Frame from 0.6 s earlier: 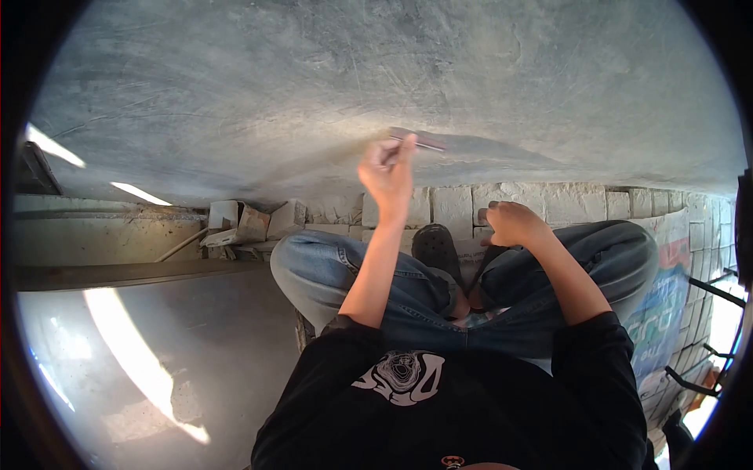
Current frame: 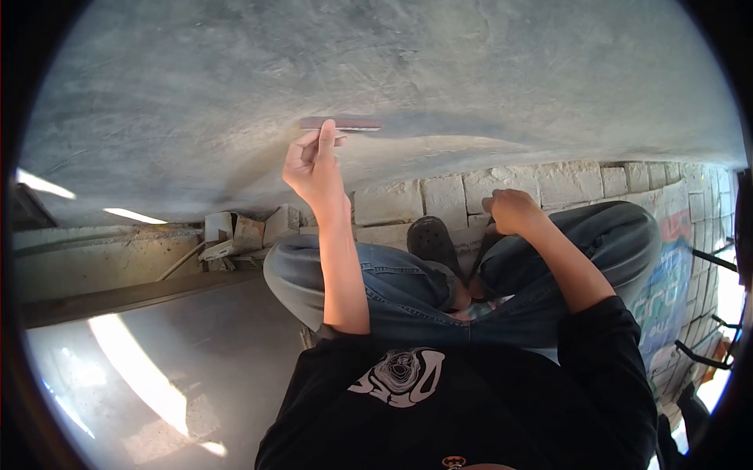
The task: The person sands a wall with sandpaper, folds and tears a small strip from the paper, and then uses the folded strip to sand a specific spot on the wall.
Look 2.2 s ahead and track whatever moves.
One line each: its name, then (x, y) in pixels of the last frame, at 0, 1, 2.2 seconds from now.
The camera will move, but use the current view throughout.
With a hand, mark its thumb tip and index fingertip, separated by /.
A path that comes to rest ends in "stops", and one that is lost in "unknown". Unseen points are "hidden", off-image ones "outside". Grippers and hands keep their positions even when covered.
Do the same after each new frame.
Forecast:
folded reddish-brown sandpaper strip: (341, 123) (340, 127) (360, 129)
left hand: (342, 124)/(340, 130) (333, 126)/(354, 139) (361, 128)/(376, 137)

